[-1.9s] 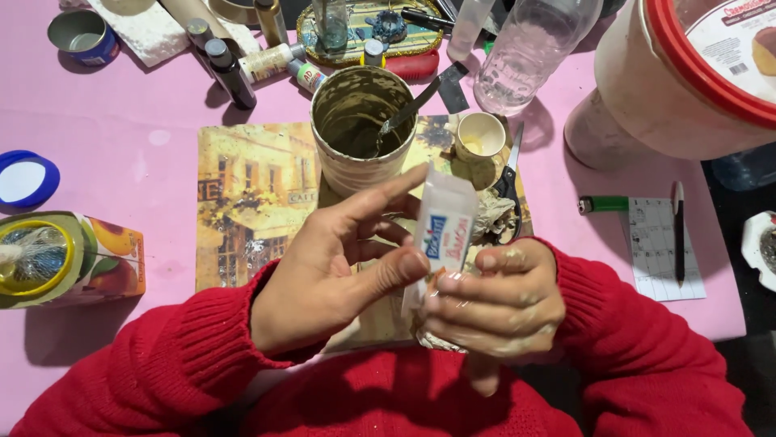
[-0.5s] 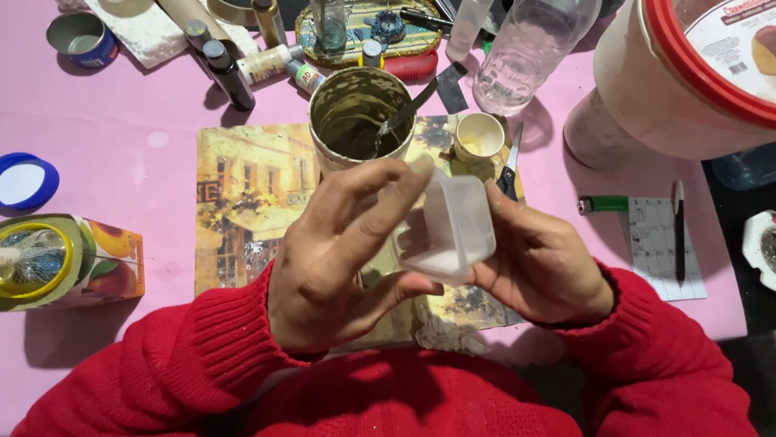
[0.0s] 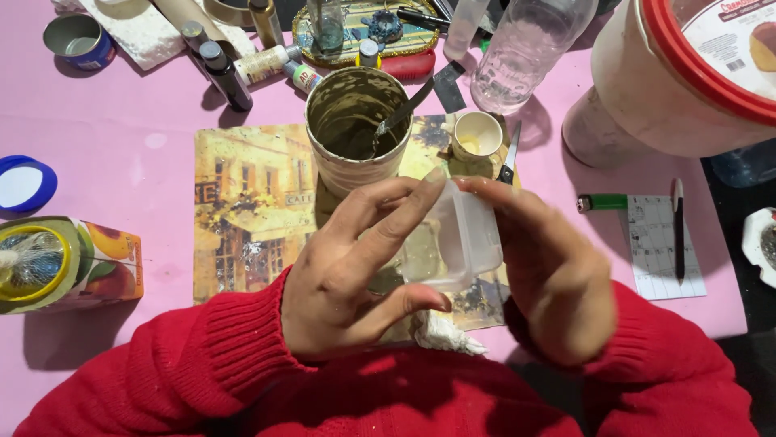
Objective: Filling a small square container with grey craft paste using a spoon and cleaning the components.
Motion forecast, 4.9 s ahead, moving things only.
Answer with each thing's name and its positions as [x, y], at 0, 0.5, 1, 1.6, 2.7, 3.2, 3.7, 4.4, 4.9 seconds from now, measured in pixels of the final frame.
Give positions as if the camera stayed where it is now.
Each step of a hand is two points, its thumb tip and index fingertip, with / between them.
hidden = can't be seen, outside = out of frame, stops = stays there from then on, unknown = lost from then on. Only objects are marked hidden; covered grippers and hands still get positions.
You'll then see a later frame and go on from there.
clear plastic tub with label: [451, 235] [433, 225] [432, 224] [430, 208] [441, 220] [416, 220] [408, 215] [405, 231] [413, 239]
left hand: [442, 306]/[437, 182] [415, 263]/[409, 161] [413, 256]/[413, 162] [430, 271]/[396, 152] [432, 292]/[410, 161] [388, 249]/[394, 157] [361, 190]/[421, 198] [364, 191]/[428, 211] [377, 200]/[431, 211]
right hand: [573, 234]/[473, 200] [475, 377]/[430, 278] [477, 378]/[424, 299] [525, 218]/[452, 180] [554, 265]/[470, 190] [486, 360]/[456, 222] [490, 369]/[448, 222] [469, 333]/[442, 217] [472, 324]/[454, 211]

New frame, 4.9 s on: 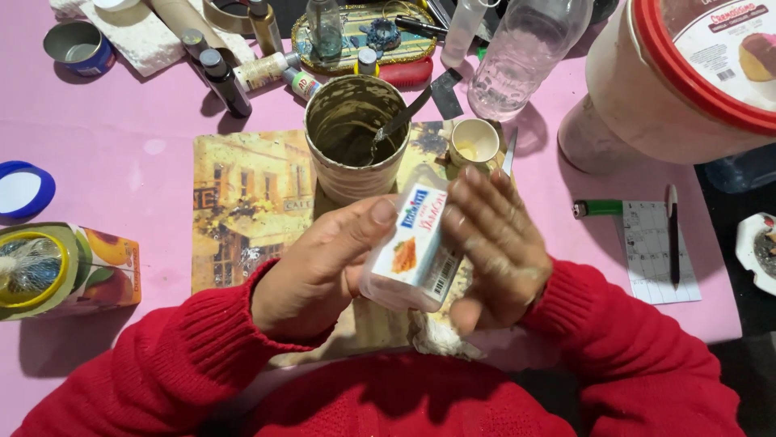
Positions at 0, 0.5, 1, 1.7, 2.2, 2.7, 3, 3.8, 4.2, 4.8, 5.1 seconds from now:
clear plastic tub with label: [412, 240] [432, 249] [442, 261] [440, 230] [472, 302] [452, 252] [445, 231] [446, 244] [332, 174] [271, 181] [276, 185]
paste-stained crumpled tissue: [491, 213] [491, 213] [491, 213] [491, 213] [491, 213] [491, 213] [491, 213] [491, 213] [491, 213] [491, 213] [457, 222]
left hand: [377, 202]/[430, 213] [401, 230]/[432, 220] [417, 258]/[426, 213] [432, 301]/[380, 171] [443, 335]/[452, 240] [432, 327]/[402, 180] [426, 304]/[393, 161] [425, 282]/[425, 198] [358, 232]/[270, 92] [285, 205]/[244, 132] [285, 211]/[250, 141]
right hand: [471, 325]/[453, 212] [459, 389]/[416, 319] [472, 396]/[425, 296] [497, 231]/[461, 204] [541, 175]/[450, 206] [538, 367]/[487, 221] [515, 425]/[452, 306] [524, 186]/[455, 205] [766, 186]/[668, 180] [584, 149]/[532, 167] [469, 231]/[470, 200]

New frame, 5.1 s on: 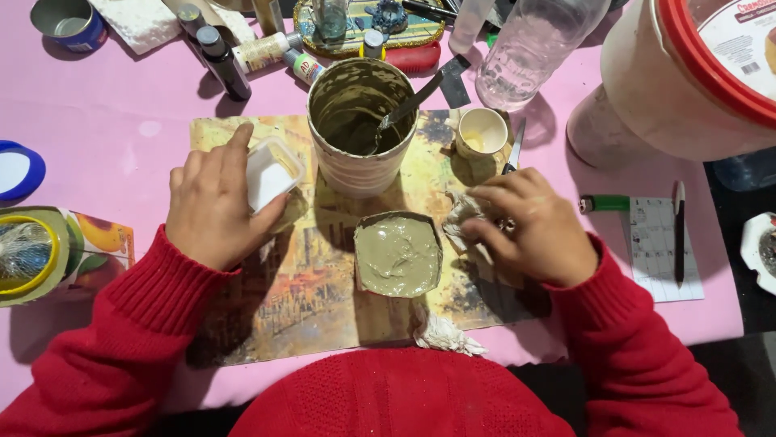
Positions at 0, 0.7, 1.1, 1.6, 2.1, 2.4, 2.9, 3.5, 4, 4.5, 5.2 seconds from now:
clear plastic tub with label: [272, 174] [276, 215] [267, 225] stops
paste-stained crumpled tissue: [467, 218] [477, 210] [561, 246] [533, 287] [554, 337] [524, 388] [488, 225] stops
short red carton of grey paste: [398, 254] [398, 254] [398, 254] [398, 254] [398, 254] [398, 254] [398, 254] [400, 260] [406, 244] [418, 215] [460, 217]
tall juice carton of grey paste: [63, 254] [63, 254] [63, 254] [63, 254] [63, 254] [63, 254] [63, 254] [62, 259] [80, 274] [111, 335] [330, 296]
yellow plastic lid: [19, 254] [19, 254] [19, 254] [19, 254] [19, 254] [19, 254] [19, 254] [25, 258] [58, 268] [105, 332] [330, 295]
net bag of marbles: [22, 252] [22, 252] [22, 252] [22, 252] [22, 252] [22, 252] [22, 252] [21, 259] [50, 269] [103, 335] [324, 298]
left hand: [280, 200]/[243, 126] [228, 179]/[245, 180] [324, 301]/[334, 263] [502, 339]/[549, 294] [507, 368]/[547, 337] [514, 371]/[561, 323] [262, 356]/[142, 343] [147, 273]/outside [156, 288]/[0, 309] [198, 319]/[51, 326] [338, 311]/[307, 246]
right hand: [472, 224]/[474, 192] [487, 213]/[484, 193] [600, 195]/[569, 228] [567, 314]/[535, 273] [543, 329]/[534, 302] [539, 321]/[528, 292] [528, 234]/[536, 199] [407, 299]/[440, 201] [398, 283]/[414, 209] [411, 257]/[428, 180] [450, 260]/[462, 181]

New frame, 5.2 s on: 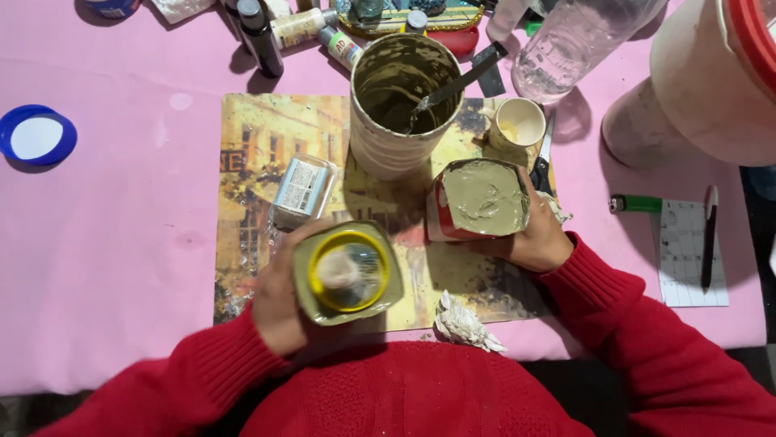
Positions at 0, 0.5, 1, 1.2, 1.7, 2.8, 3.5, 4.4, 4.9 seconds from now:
tall juice carton of grey paste: [347, 273] [385, 253] [392, 245] stops
yellow plastic lid: [349, 271] [389, 252] [379, 260] [379, 260] [386, 248] [393, 246] [398, 240] [399, 250] [409, 235]
net bag of marbles: [347, 271] [389, 248] [374, 243] [374, 241] [463, 226] [528, 248] [514, 280] [487, 270] hidden
left hand: [351, 290]/[323, 223] [392, 293]/[368, 209] [338, 282]/[326, 224] [337, 278]/[332, 252] [346, 280]/[347, 280] [339, 293]/[349, 288] [347, 276]/[361, 268] [361, 263]/[362, 255] [359, 261]/[366, 251]
right hand: [464, 246]/[480, 167] [535, 288]/[552, 223] [381, 263]/[379, 219] [392, 259]/[395, 220] [486, 231]/[496, 190] [540, 255]/[559, 227] [524, 296]/[530, 268] [483, 285]/[496, 261] [544, 151]/[555, 132]

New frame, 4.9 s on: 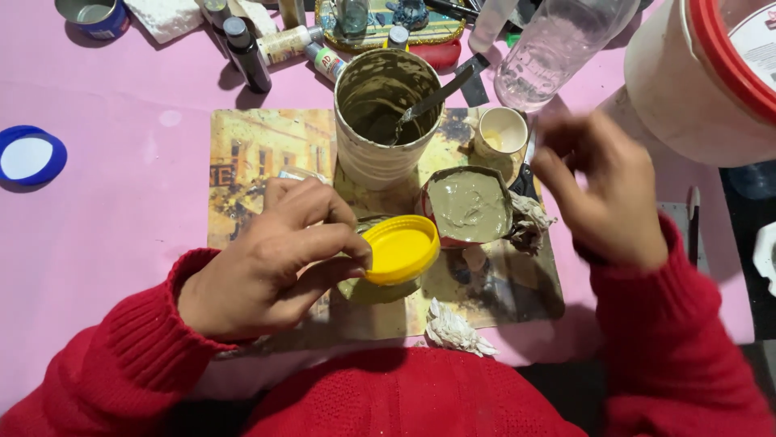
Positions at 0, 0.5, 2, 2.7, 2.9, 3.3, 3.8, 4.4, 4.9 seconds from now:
paste-stained crumpled tissue: [529, 222] [529, 222] [529, 222] [529, 222] [529, 222] [514, 222] [512, 249] [518, 270] [474, 292]
yellow plastic lid: [399, 249] [377, 219] [464, 180] [401, 196] [409, 213] [433, 227] [481, 269] [476, 261] [493, 257]
metal spoon: [436, 96] [401, 102] [440, 80] stops
left hand: [352, 274]/[358, 264] [340, 236]/[345, 237] [427, 198]/[422, 192] [360, 192]/[386, 195] [364, 215]/[387, 205] [393, 226]/[409, 228] [469, 295]/[460, 291] [464, 284]/[459, 279] [465, 278]/[463, 282]
right hand: [530, 162]/[541, 144] [411, 97]/[417, 89] [548, 95]/[533, 93] [553, 195]/[550, 165] [541, 221]/[557, 174] [513, 216]/[512, 192] [539, 260]/[538, 230] [528, 283]/[536, 269] [512, 296]/[502, 296]

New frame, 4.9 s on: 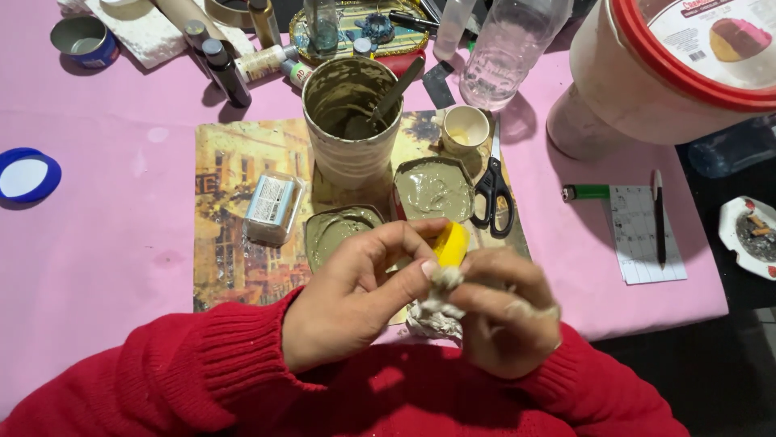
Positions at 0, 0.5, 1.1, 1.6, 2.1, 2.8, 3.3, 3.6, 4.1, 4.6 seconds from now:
paste-stained crumpled tissue: [444, 288] [477, 243] [448, 298] [433, 305] [510, 222] [437, 309] [516, 242] [507, 227] stops
yellow plastic lid: [450, 249] [444, 257] [438, 249] [441, 251] [409, 245] [437, 252] [313, 251] [265, 235] [294, 228] [375, 220]
left hand: [429, 271]/[430, 277] [425, 261]/[430, 272] [419, 256]/[427, 263] [422, 251]/[429, 261] [368, 221]/[402, 226] [405, 236]/[424, 246] [267, 244]/[291, 249] [209, 226]/[252, 214] [241, 207]/[281, 205] [350, 207]/[358, 187]
right hand: [480, 289]/[467, 287] [478, 260]/[473, 253] [454, 281]/[452, 265] [451, 295]/[452, 279] [518, 222]/[518, 210] [467, 333]/[443, 298] [536, 241]/[522, 221] [515, 171]/[506, 157] [472, 141]/[469, 142] [473, 144]/[471, 155]

